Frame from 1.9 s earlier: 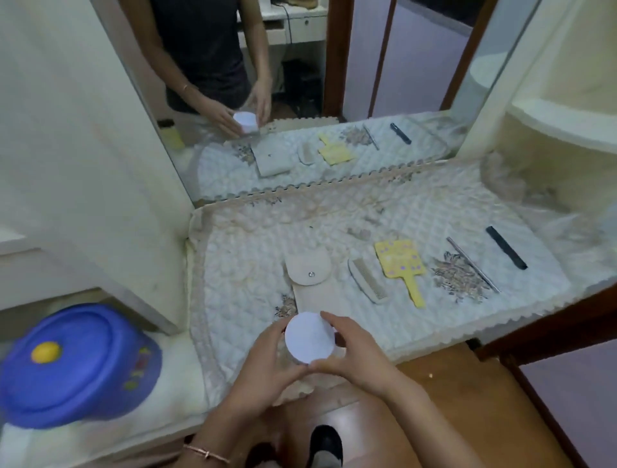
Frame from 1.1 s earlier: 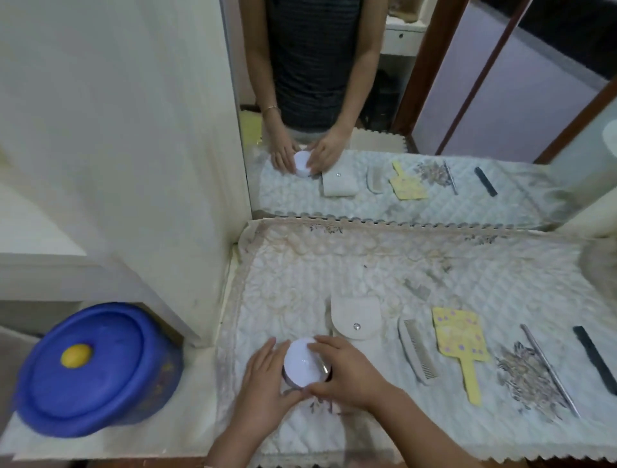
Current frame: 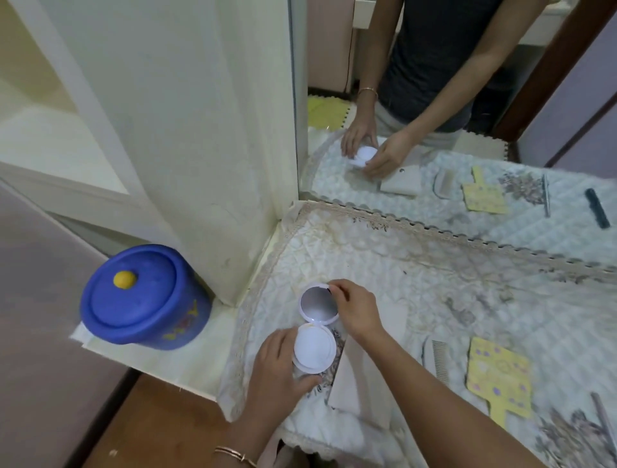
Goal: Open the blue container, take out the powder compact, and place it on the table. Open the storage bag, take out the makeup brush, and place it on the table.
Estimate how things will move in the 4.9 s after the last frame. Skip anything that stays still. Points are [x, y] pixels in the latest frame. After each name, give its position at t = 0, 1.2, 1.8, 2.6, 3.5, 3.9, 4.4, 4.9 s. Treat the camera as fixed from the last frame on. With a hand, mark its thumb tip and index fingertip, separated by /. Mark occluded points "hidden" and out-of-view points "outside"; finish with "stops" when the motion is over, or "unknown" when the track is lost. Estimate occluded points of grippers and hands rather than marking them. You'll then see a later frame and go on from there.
cream snap-flap brush pouch: [364, 376] [378, 362] [381, 367] [410, 353] [351, 396] [340, 382] [324, 410] [291, 406]
left hand: [323, 377]/[298, 332] [376, 386]/[367, 331] [375, 384]/[376, 329] [406, 365]/[402, 326] [379, 374]/[385, 340] [366, 355]/[371, 329] [357, 384]/[356, 357] [316, 375]/[314, 354]
right hand: [336, 285]/[329, 283] [391, 318]/[386, 339] [391, 332]/[385, 328] [437, 254]/[425, 257] [384, 336]/[396, 334] [374, 317]/[375, 309] [349, 349]/[361, 345] [432, 284]/[444, 291]

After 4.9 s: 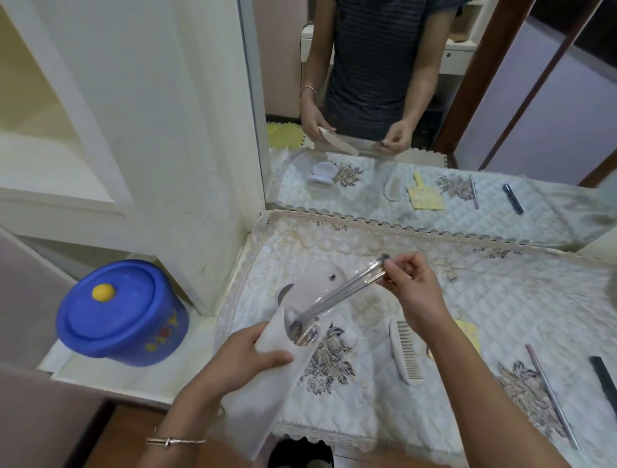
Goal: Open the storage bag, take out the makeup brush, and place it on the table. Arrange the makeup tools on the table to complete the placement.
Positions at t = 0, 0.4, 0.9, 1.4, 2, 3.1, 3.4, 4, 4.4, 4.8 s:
cream snap-flap brush pouch: [275, 367] [265, 367] [294, 371] [275, 366] [297, 381] [318, 374] [348, 396] [380, 362] [379, 358] [378, 355]
large silver makeup brush: [337, 293] [343, 344] [331, 343] stops
slim silver makeup brush: [340, 296] [345, 346] [334, 360] stops
thin metallic makeup brush: hidden hidden hidden [359, 357] [357, 344] stops
white comb: [406, 351] [406, 351] [406, 351] [406, 351] [406, 351] [406, 351] [406, 351] [429, 345] [438, 342] [444, 340]
left hand: [295, 356]/[292, 338] [275, 348]/[268, 336] [312, 350]/[308, 329] [285, 340]/[280, 328] [303, 338]/[306, 336] [326, 330]/[333, 334] [358, 358]/[357, 353] [416, 390]/[386, 329] [411, 368]/[383, 328] [407, 355]/[386, 316]
right hand: [384, 264]/[393, 266] [351, 305]/[355, 303] [312, 312]/[318, 317] [364, 308]/[367, 314] [306, 313]/[301, 316] [327, 344]/[323, 339] [356, 362]/[366, 348] [407, 339]/[395, 335] [409, 362]/[405, 347] [416, 366]/[423, 356]

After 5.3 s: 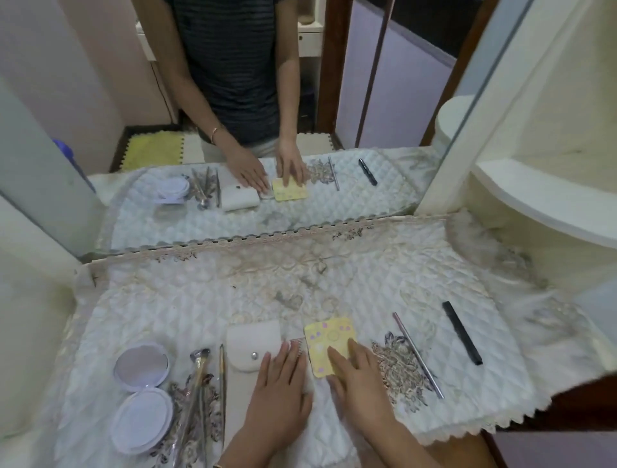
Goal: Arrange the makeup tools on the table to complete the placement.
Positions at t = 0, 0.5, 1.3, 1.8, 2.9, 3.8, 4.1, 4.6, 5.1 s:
large silver makeup brush: [191, 405] [191, 405] [191, 405] [191, 405] [191, 405] [191, 405] [191, 405] [191, 405] [200, 395]
slim silver makeup brush: [202, 413] [202, 413] [202, 413] [202, 413] [202, 413] [202, 413] [202, 413] [202, 413] [197, 399]
white comb: [299, 349] [305, 368] stops
yellow hand mirror: [331, 347] [330, 346] [384, 344] [384, 344] [384, 344] [384, 344] [355, 342] [347, 344] [343, 349]
slim pink metallic makeup pencil: [418, 355] [410, 344] [450, 347] [431, 358] [431, 358] [425, 352] [415, 354] [411, 362] [402, 356]
small pink pencil cap: hidden hidden [370, 315] [378, 341] hidden [387, 344] stops
black eyebrow pencil: [462, 332] [462, 332] [462, 332] [455, 314] [465, 339] [457, 340] stops
left hand: [306, 398]/[298, 359] [379, 365]/[371, 343] [371, 296]/[370, 302] [380, 333]/[377, 330] [434, 317]/[432, 317] [398, 345]/[393, 346] [377, 368]/[365, 359] [363, 370]/[351, 362] [187, 418]/[190, 404]
right hand: [331, 379]/[331, 367] [405, 341]/[410, 341] [425, 327]/[428, 328] [434, 328]/[432, 320] [459, 333]/[460, 324] [411, 347]/[420, 345] [404, 344]/[408, 342] [395, 342]/[396, 338] [256, 398]/[248, 386]

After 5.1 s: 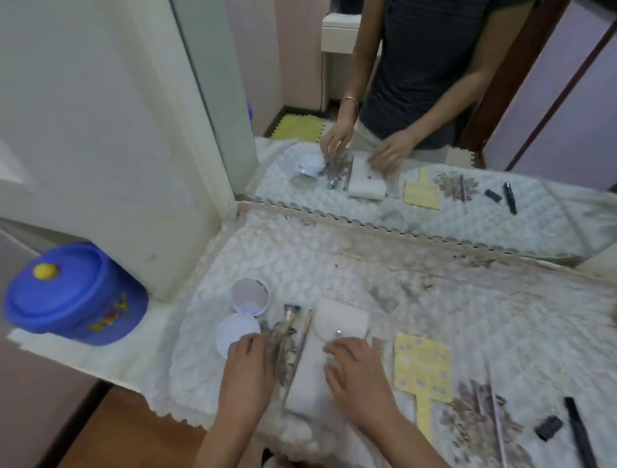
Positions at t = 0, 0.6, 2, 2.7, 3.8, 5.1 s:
cream snap-flap brush pouch: [324, 357] [340, 357] [341, 361] [307, 357] stops
large silver makeup brush: [281, 340] [279, 351] [285, 319] [282, 315] [273, 352] [273, 352]
slim silver makeup brush: [284, 343] [272, 326] [274, 317] [272, 314] [264, 355] [264, 355]
thin metallic makeup brush: [298, 353] [297, 357] [293, 323] [288, 320] [279, 356] [279, 356]
white comb: [378, 347] [378, 347] hidden [375, 351] [354, 355] [352, 370]
yellow hand mirror: [423, 371] [423, 371] [423, 371] [423, 371] [409, 365] [390, 372]
left hand: [267, 352]/[271, 342] [265, 346]/[273, 330] [282, 357]/[286, 352] [280, 351]/[286, 338] [354, 391]/[351, 362] [467, 416]/[470, 392]
right hand: [326, 368]/[322, 354] [294, 365]/[298, 367] [315, 355]/[334, 334] [322, 352]/[345, 335] [387, 376]/[410, 355] [488, 399]/[484, 391]

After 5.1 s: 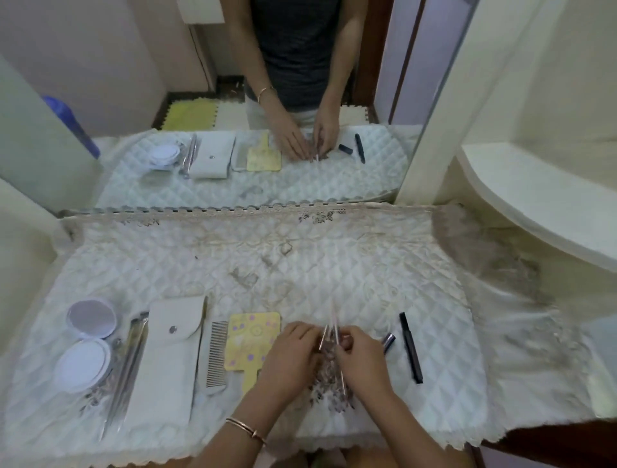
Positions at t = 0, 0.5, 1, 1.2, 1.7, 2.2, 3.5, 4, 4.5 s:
slim pink metallic makeup pencil: [338, 352] [342, 363] [332, 369] [300, 377] [290, 368] hidden [269, 373] stops
small pink pencil cap: [323, 338] hidden hidden hidden [280, 348] hidden hidden hidden hidden
black eyebrow pencil: [411, 347] [411, 347] [411, 347] [411, 347] [411, 347] [408, 346] [310, 350] [303, 349] [303, 347]
small black pencil cap: [388, 342] [388, 342] [388, 342] [388, 342] [388, 342] [388, 342] [294, 350] stops
left hand: [319, 360]/[325, 337] [321, 352]/[328, 340] [307, 351]/[318, 322] [285, 366]/[295, 322] [287, 357]/[285, 306] [336, 366]/[342, 340] [293, 360]/[301, 322] [295, 354]/[295, 320] [299, 358]/[291, 317]
right hand: [334, 339]/[334, 333] [344, 347]/[340, 335] [338, 358]/[331, 349] [307, 363]/[303, 357] [300, 352]/[297, 345] [398, 350]/[400, 338] [304, 349]/[306, 344] [300, 344]/[300, 330] [298, 346]/[294, 327]

